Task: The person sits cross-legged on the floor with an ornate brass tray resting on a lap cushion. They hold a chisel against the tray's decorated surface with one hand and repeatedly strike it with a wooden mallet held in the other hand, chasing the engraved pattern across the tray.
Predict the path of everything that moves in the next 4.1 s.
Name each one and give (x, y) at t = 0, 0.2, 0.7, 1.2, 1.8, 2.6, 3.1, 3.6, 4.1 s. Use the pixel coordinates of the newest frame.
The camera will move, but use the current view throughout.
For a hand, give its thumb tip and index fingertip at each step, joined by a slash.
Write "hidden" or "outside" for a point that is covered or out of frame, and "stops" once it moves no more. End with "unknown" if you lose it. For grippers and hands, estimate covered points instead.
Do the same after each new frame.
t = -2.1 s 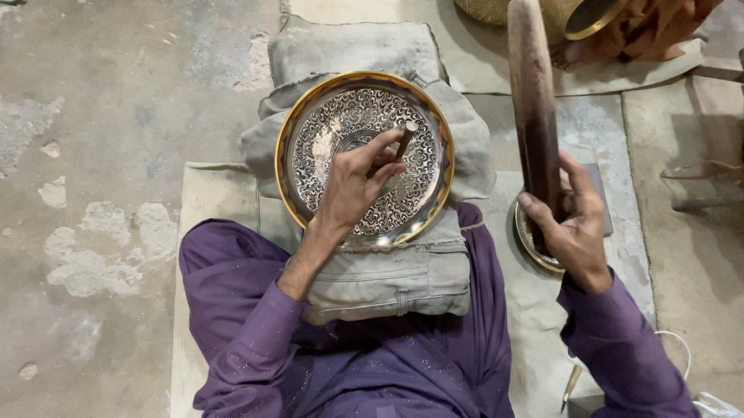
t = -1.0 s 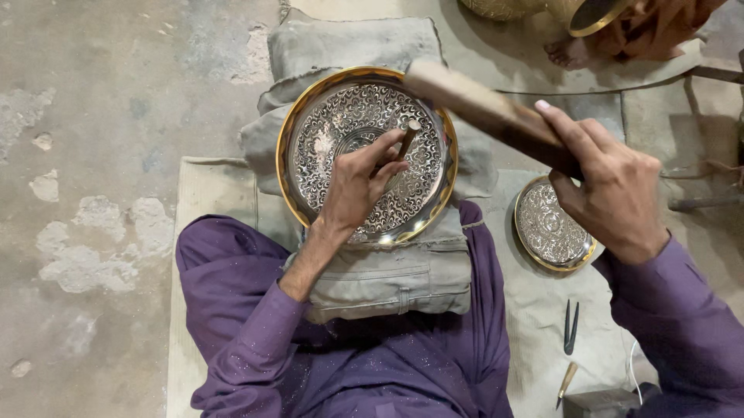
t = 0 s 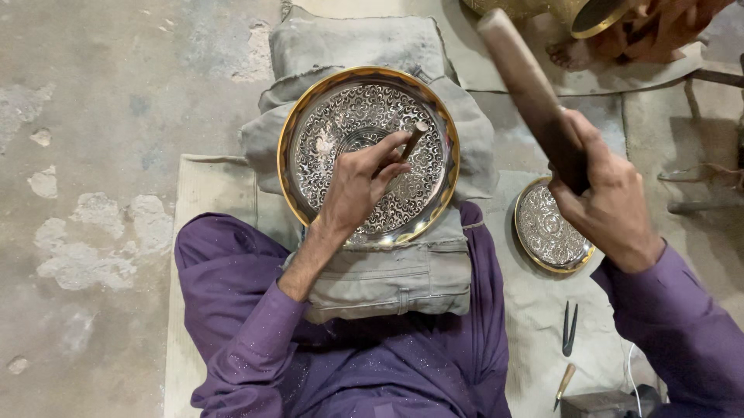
wooden mallet stick: (541, 110) (526, 122) (524, 145) (515, 137) (515, 149) (514, 145) (513, 152) (512, 147) (511, 138)
small metal chisel: (413, 142) (412, 143) (411, 144) (407, 145) (403, 149) stops
left hand: (408, 166)/(409, 133) (408, 167)/(410, 135) (407, 169)/(409, 136) (401, 172)/(402, 142) (402, 173)/(404, 139) stops
right hand: (558, 175)/(568, 105) (564, 169)/(561, 104) (569, 174)/(548, 117) (555, 175)/(542, 117) (557, 163)/(533, 122) (563, 165)/(538, 119) (560, 167)/(536, 126) (561, 173)/(528, 125) (558, 177)/(537, 121)

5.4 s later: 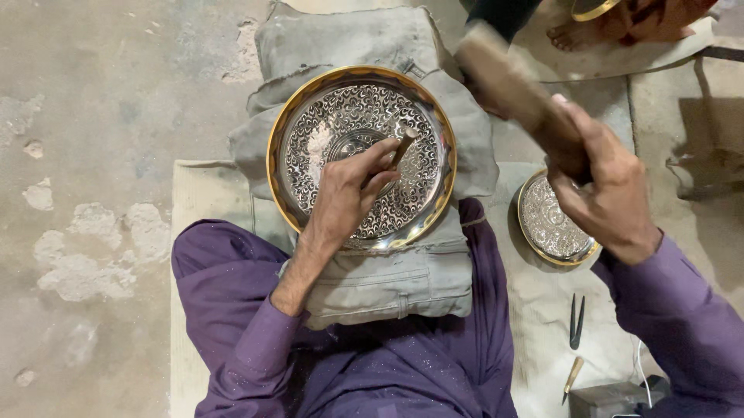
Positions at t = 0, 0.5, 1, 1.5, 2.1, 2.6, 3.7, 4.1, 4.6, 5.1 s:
wooden mallet stick: (532, 110) (520, 138) (515, 153) (513, 157) (520, 157) (523, 134) (526, 149) (519, 160) stops
small metal chisel: (402, 149) (403, 149) (400, 151) (401, 152) (399, 149) (405, 155) (412, 161) stops
left hand: (397, 173)/(397, 139) (397, 174)/(399, 140) (394, 174)/(395, 139) (396, 176)/(398, 141) (396, 174)/(396, 139) (399, 177)/(402, 143) (403, 181)/(412, 147) stops
right hand: (556, 166)/(569, 103) (562, 170)/(541, 115) (555, 176)/(531, 129) (552, 184)/(526, 133) (564, 185)/(536, 132) (555, 183)/(558, 125) (552, 198)/(558, 139) (552, 192)/(550, 141) (566, 195)/(545, 142) (561, 190)/(542, 141)

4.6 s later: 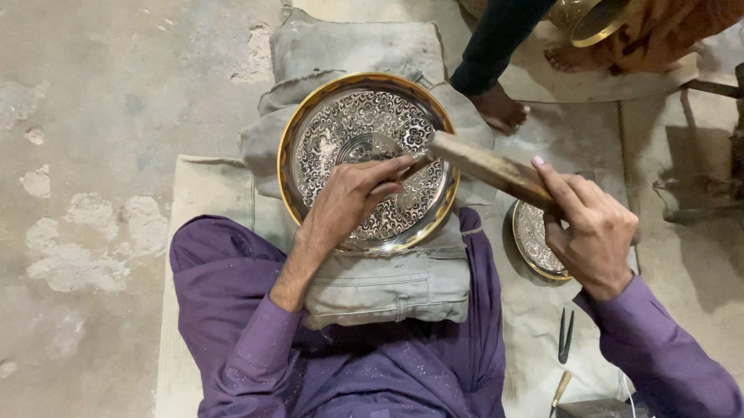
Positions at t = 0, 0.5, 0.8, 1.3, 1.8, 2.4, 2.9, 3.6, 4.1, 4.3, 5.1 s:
wooden mallet stick: (516, 179) (514, 177) (523, 166) (516, 167) (511, 172) (521, 163) (504, 187) (504, 191) (499, 196) (490, 195) (544, 179)
small metal chisel: (416, 167) (415, 165) (412, 166) (412, 165) (410, 167) (412, 170) (412, 172) (412, 174) (414, 177) (411, 178) (393, 164)
left hand: (402, 189)/(414, 156) (402, 189)/(412, 153) (402, 192)/(409, 155) (401, 191)/(409, 156) (401, 190)/(408, 155) (401, 191)/(413, 159) (400, 192)/(413, 160) (398, 193)/(413, 162) (397, 194)/(417, 166) (391, 196)/(412, 171) (382, 187)/(392, 153)
right hand: (559, 210)/(541, 159) (554, 206)/(539, 157) (544, 199)/(549, 148) (553, 200)/(542, 143) (547, 198)/(533, 148) (538, 208)/(542, 154) (545, 211)/(519, 166) (541, 219)/(518, 172) (523, 224)/(519, 180) (518, 222)/(522, 188) (517, 230)/(535, 201)

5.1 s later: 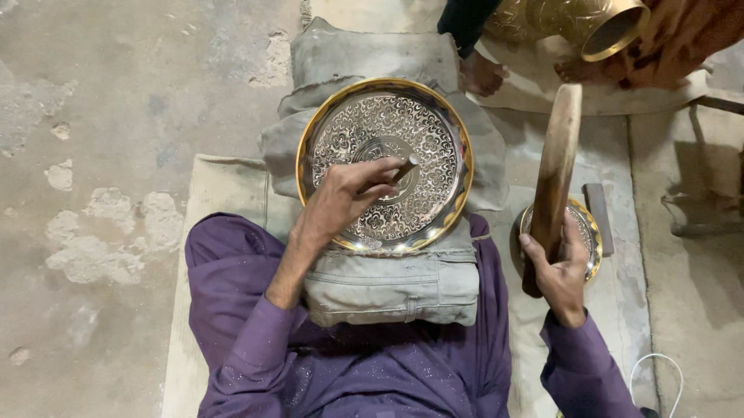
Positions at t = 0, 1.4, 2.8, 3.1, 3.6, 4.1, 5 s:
wooden mallet stick: (553, 189) (464, 151) (514, 172) (505, 162) (502, 162) (492, 166) (471, 161)
small metal chisel: (405, 170) (370, 171) (417, 171) (411, 166) (396, 165) (409, 164) (258, 208)
left hand: (393, 192)/(403, 159) (383, 188)/(369, 163) (406, 191)/(417, 160) (402, 189)/(409, 155) (399, 188)/(392, 154) (404, 189)/(407, 156) (279, 222)/(253, 191)
right hand: (525, 239)/(543, 210) (512, 167)/(483, 121) (550, 214)/(553, 163) (535, 209)/(541, 152) (547, 186)/(519, 133) (543, 204)/(534, 148) (458, 209)/(470, 191)

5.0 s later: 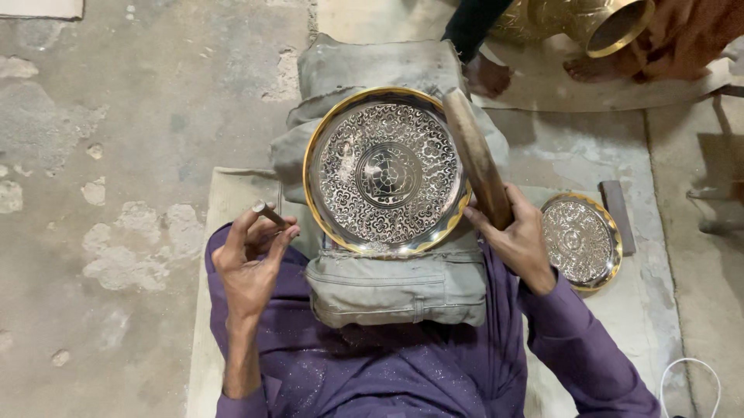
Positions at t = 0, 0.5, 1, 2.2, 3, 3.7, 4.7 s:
wooden mallet stick: (479, 163) (482, 95) (570, 195) (503, 175) (506, 187) (502, 191) (509, 196)
small metal chisel: (271, 216) (327, 196) (400, 177) (412, 179) stops
left hand: (291, 229)/(266, 200) (338, 214)/(324, 179) (390, 197)/(399, 163) (397, 200)/(414, 168) (402, 201)/(425, 170) stops
right hand: (467, 211)/(479, 193) (473, 154)/(489, 127) (465, 245)/(482, 236) (525, 222)/(531, 164) (524, 229)/(532, 177) (531, 224)/(529, 179) (521, 226)/(534, 181)

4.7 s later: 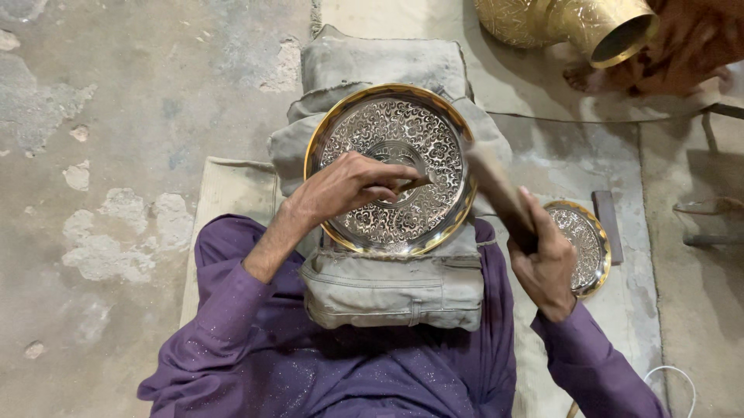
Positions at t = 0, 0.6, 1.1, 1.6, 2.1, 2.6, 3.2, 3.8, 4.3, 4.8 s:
wooden mallet stick: (505, 201) (481, 207) (482, 204) (483, 206) (483, 210) (508, 208) (487, 210) (489, 199) (467, 138) (556, 185)
small metal chisel: (415, 183) (413, 184) (415, 185) (415, 186) (414, 188) (414, 189) (418, 185) (397, 168) (360, 155) (397, 172)
left hand: (396, 202)/(422, 172) (394, 202)/(420, 173) (393, 202)/(419, 177) (392, 204)/(419, 176) (392, 203)/(419, 179) (391, 203)/(419, 179) (391, 202)/(417, 181) (385, 184)/(402, 156) (355, 180)/(361, 144) (389, 194)/(399, 163)
right hand: (515, 231)/(530, 188) (509, 238)/(503, 196) (510, 234)/(506, 196) (507, 233)/(506, 199) (511, 237)/(505, 198) (505, 235)/(520, 194) (517, 239)/(509, 198) (508, 232)/(511, 198) (462, 186)/(475, 161) (462, 232)/(481, 220)

